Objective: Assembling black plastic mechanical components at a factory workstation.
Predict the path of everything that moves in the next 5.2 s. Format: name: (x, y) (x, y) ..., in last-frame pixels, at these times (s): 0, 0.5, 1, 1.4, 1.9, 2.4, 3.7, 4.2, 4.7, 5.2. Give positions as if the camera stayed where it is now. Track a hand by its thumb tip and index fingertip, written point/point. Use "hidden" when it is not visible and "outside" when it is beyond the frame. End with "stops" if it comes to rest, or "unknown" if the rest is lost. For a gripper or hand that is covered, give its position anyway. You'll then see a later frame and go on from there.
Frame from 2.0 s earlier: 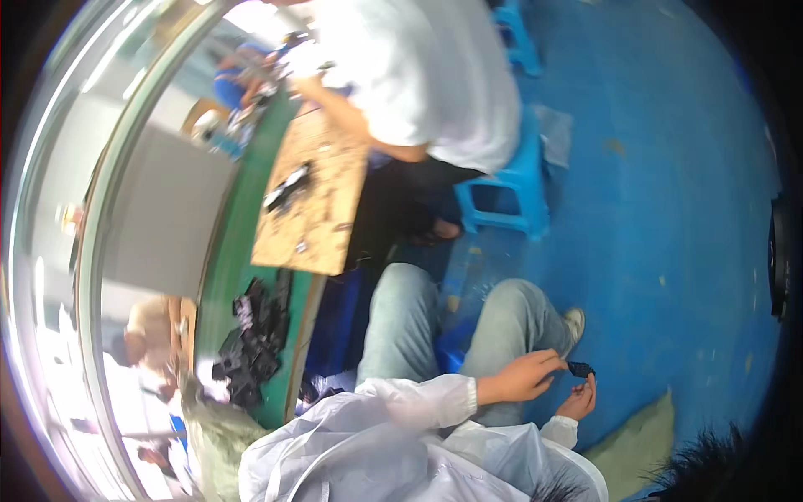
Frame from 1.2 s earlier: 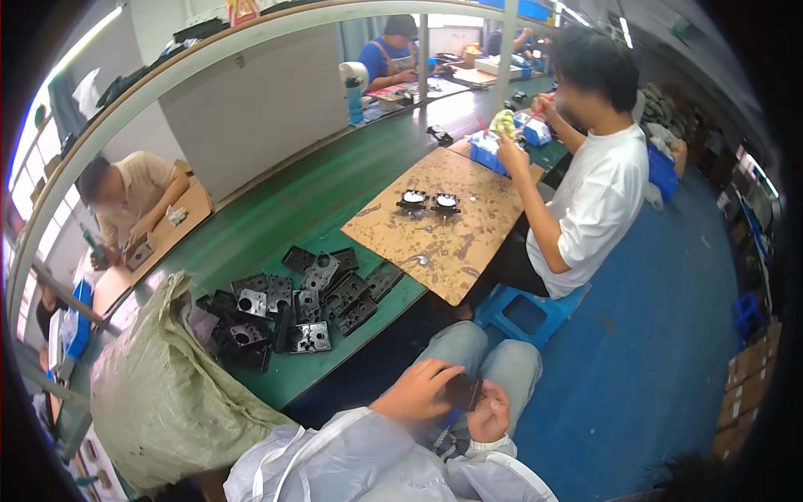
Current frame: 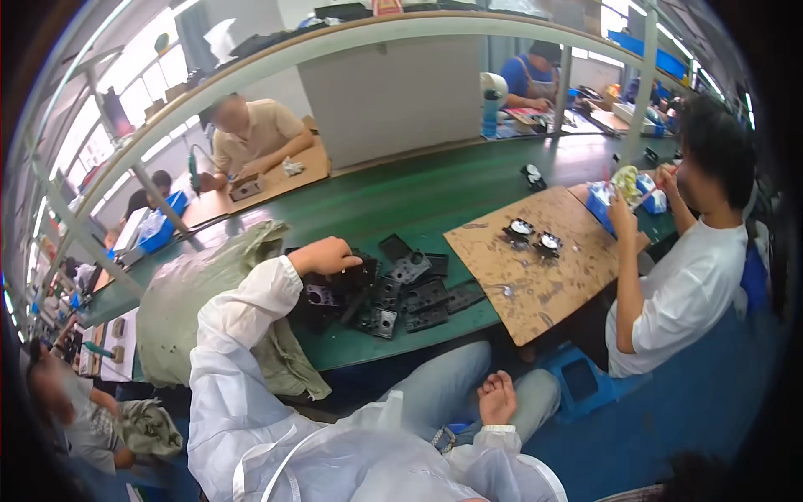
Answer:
black plastic cover: (358, 270) (445, 336) (491, 342) (539, 340) (539, 340) (514, 281) (440, 286) (445, 286) (445, 287) (453, 291)
black mechanism with white gears: hidden hidden hidden (482, 226) (480, 213) (451, 227) (440, 296) stops
left hand: (354, 267)/(344, 266) (438, 331)/(437, 327) (458, 268)/(442, 271) (475, 247)/(462, 239) (474, 206)/(468, 201) (424, 206)/(433, 207) (427, 264)/(431, 273) (431, 269)/(432, 276) (440, 275)/(441, 280) (440, 276)/(440, 281)
right hand: (506, 389)/(500, 372) (455, 358)/(465, 315) (508, 355)/(499, 336) (542, 365)/(550, 333) (519, 363)/(553, 329) (535, 305)/(538, 285) (458, 326)/(477, 259) (462, 326)/(475, 262) (464, 328)/(476, 268) (469, 332)/(478, 280)

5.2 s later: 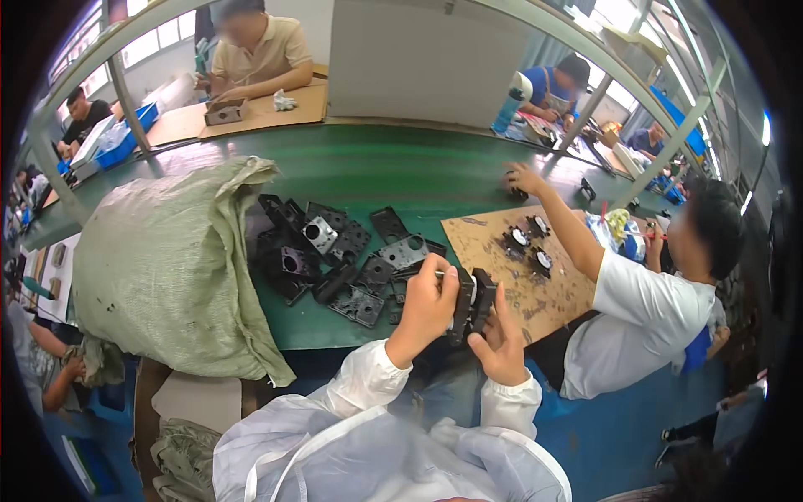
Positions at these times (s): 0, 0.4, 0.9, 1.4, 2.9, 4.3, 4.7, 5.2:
black plastic cover: (481, 302) (477, 317) (454, 319) (426, 278) (361, 175) stops
black mechanism with white gears: (462, 305) (458, 317) (447, 318) (421, 284) (360, 177) stops
black plastic cover: (334, 284) (334, 284) (334, 284) (334, 284) (342, 274) (546, 347) (518, 322) (507, 303)
black mechanism with white gears: (517, 240) (517, 240) (517, 240) (517, 240) (517, 240) (517, 235) (466, 283) (453, 308)
left hand: (452, 274)/(450, 279) (447, 289)/(443, 294) (450, 294)/(448, 295) (443, 299)/(416, 240) (339, 298)/(334, 284) (495, 221)/(487, 216) (439, 251)/(442, 260) (432, 270)/(436, 277)
right hand: (469, 340)/(488, 287) (470, 350)/(485, 300) (473, 349)/(486, 313) (460, 295)/(485, 251) (400, 282)/(390, 256) (557, 360)/(557, 325) (524, 340)/(531, 302) (516, 332)/(522, 296)

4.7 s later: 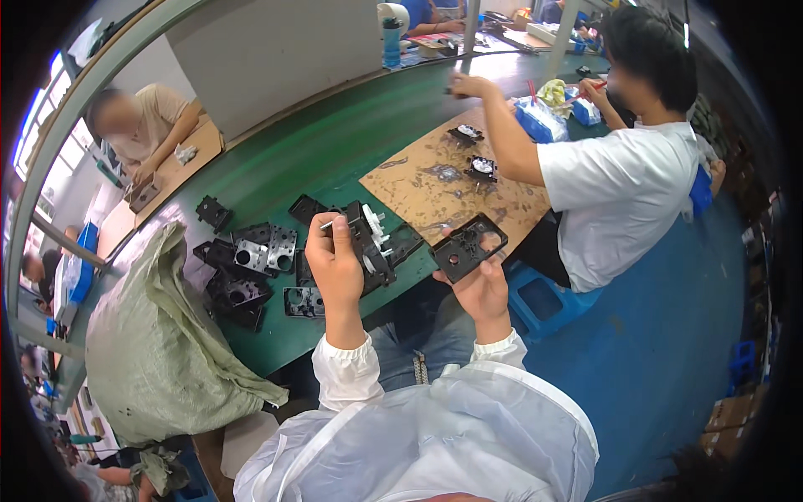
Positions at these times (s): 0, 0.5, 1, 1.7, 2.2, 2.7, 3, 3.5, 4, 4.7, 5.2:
black plastic cover: (468, 247) (422, 246) (374, 260) (375, 279) (373, 289) (368, 280) (333, 288) (261, 259) (273, 170) (246, 197) (246, 197)
black mechanism with white gears: (369, 241) (363, 276) (352, 283) (359, 282) (363, 286) (357, 280) (331, 289) (269, 259) (272, 174) (245, 201) (245, 201)
black plastic cover: hidden hidden hidden hidden hidden hidden hidden hidden (363, 279) (454, 240) (514, 287)
left hand: (339, 220)/(348, 226) (342, 242)/(350, 245) (334, 245)/(345, 251) (339, 244)/(349, 254) (349, 242)/(356, 253) (360, 239)/(365, 248) (364, 240)/(370, 245) (389, 225)/(363, 194) (278, 162)/(250, 159) (438, 188)/(428, 186) (424, 181)/(414, 179)
right hand: (482, 264)/(476, 219) (463, 263)/(453, 220) (420, 265)/(424, 205) (405, 294)/(398, 216) (406, 275)/(396, 218) (405, 266)/(398, 220) (397, 276)/(389, 228) (408, 266)/(425, 217) (380, 283)/(367, 256) (458, 273)/(462, 265) (508, 308)/(530, 291)

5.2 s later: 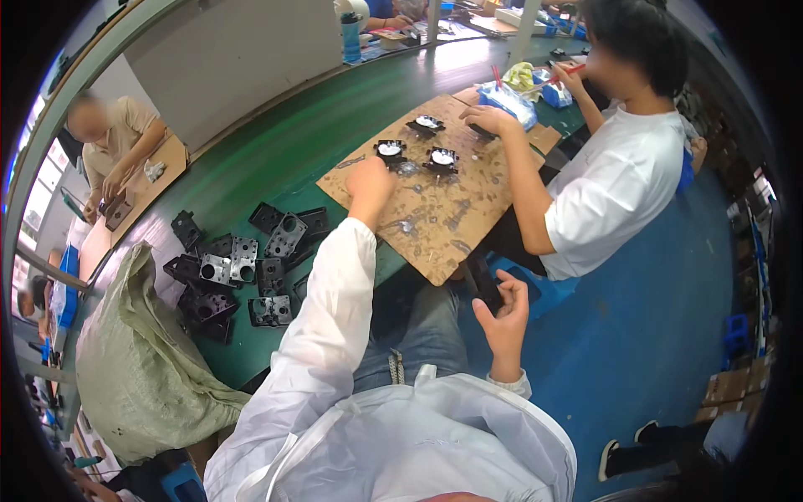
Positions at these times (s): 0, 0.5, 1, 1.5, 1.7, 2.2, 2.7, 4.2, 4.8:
black plastic cover: (483, 284) (518, 274) (442, 259) (385, 274) (379, 273) (361, 278) (328, 286) (228, 186) (193, 207)
black mechanism with white gears: (390, 152) (389, 149) (365, 248) (353, 279) (347, 282) (326, 288) (282, 299) (230, 190) (246, 134)
black plastic cover: hidden hidden (306, 291) (306, 291) (306, 291) (306, 291) (306, 291) (314, 293) (419, 256)
left hand: (387, 178)/(377, 177) (373, 150)/(368, 151) (343, 210)/(357, 212) (347, 229)/(360, 236) (347, 230)/(360, 236) (347, 234)/(356, 241) (341, 242)/(348, 247) (250, 182)/(239, 182) (370, 141)/(368, 143)
right hand: (477, 306)/(500, 287) (498, 297)/(547, 268) (454, 269)/(483, 212) (400, 259)/(396, 200) (398, 257)/(390, 202) (394, 246)/(377, 207) (376, 248)/(357, 221) (340, 305)/(315, 272) (412, 285)/(435, 244)

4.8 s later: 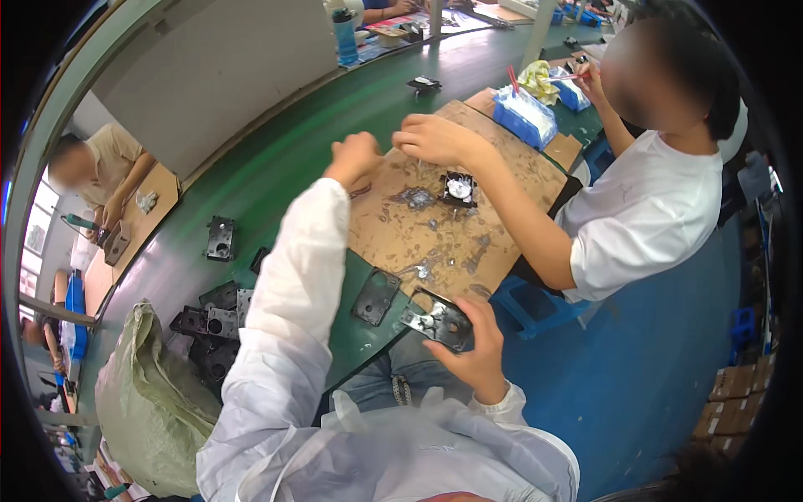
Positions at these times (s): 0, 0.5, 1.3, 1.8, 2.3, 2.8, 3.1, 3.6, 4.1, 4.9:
black plastic cover: (438, 320) (460, 313) (504, 312) (469, 293) (422, 327) (409, 346) (406, 351) (391, 354) (327, 355) (333, 362)
black mechanism with white gears: hidden (401, 170) (392, 158) (377, 225) (385, 320) (379, 336) (377, 345) (368, 352) (316, 347) (321, 351)
left hand: (374, 162)/(372, 163) (385, 193)/(371, 190) (378, 166)/(373, 163) (350, 195)/(354, 199) (354, 269)/(364, 271) (347, 281)/(358, 284) (344, 288)/(352, 289) (343, 300)/(346, 295) (296, 303)/(305, 300) (321, 356)/(303, 333)
right hand: (430, 342)/(454, 303) (447, 333)/(488, 288) (489, 321)/(543, 281) (464, 298)/(510, 233) (427, 333)/(457, 240) (416, 347)/(448, 256) (416, 349)/(441, 257) (407, 352)/(427, 263) (346, 355)/(373, 266) (349, 373)/(337, 292)

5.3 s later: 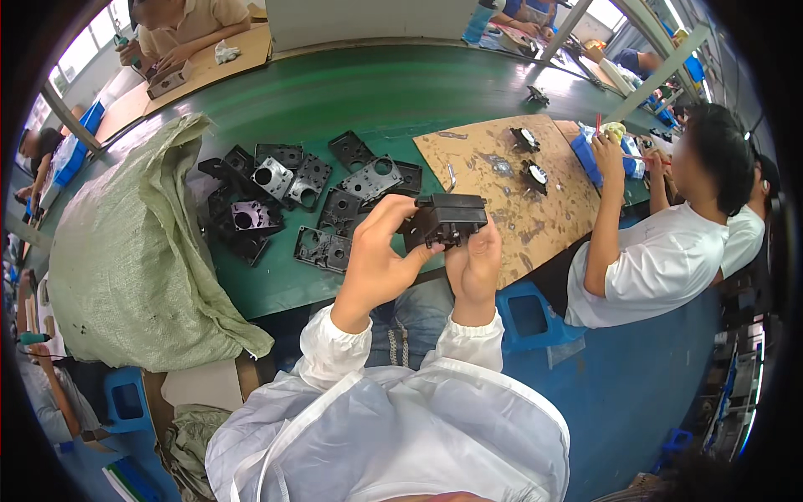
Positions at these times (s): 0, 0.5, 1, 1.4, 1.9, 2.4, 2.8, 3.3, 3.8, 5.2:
black plastic cover: (449, 213) (404, 131) (353, 110) (360, 111) (360, 111) (360, 111) (360, 111) (360, 111) hidden hidden
black mechanism with white gears: (444, 227) (401, 138) (353, 113) (360, 114) (360, 114) (360, 114) (360, 114) (360, 114) hidden hidden
black plastic cover: (322, 248) (329, 251) (335, 253) (439, 223) (563, 274) (560, 272) (497, 239) (444, 235) (436, 234) (421, 240)
black mechanism with white gears: (534, 176) (534, 176) (534, 176) (534, 176) (534, 176) (541, 185) (443, 216) (383, 219) (406, 239) (406, 242)
left hand: (434, 250)/(424, 211) (358, 242)/(337, 200) (318, 277)/(317, 231) (419, 243)/(438, 193) (514, 193)/(505, 192) (512, 186)/(505, 191) (418, 197)/(417, 198) (355, 195)/(358, 196) (383, 202)/(384, 210) (399, 206)/(395, 214)
right hand: (485, 230)/(463, 200) (420, 105)/(407, 119) (368, 97)/(370, 103) (456, 194)/(422, 203) (579, 286)/(566, 255) (570, 297)/(572, 255) (526, 263)/(517, 214) (478, 249)/(467, 187) (439, 272)/(447, 178) (435, 222)/(426, 179)

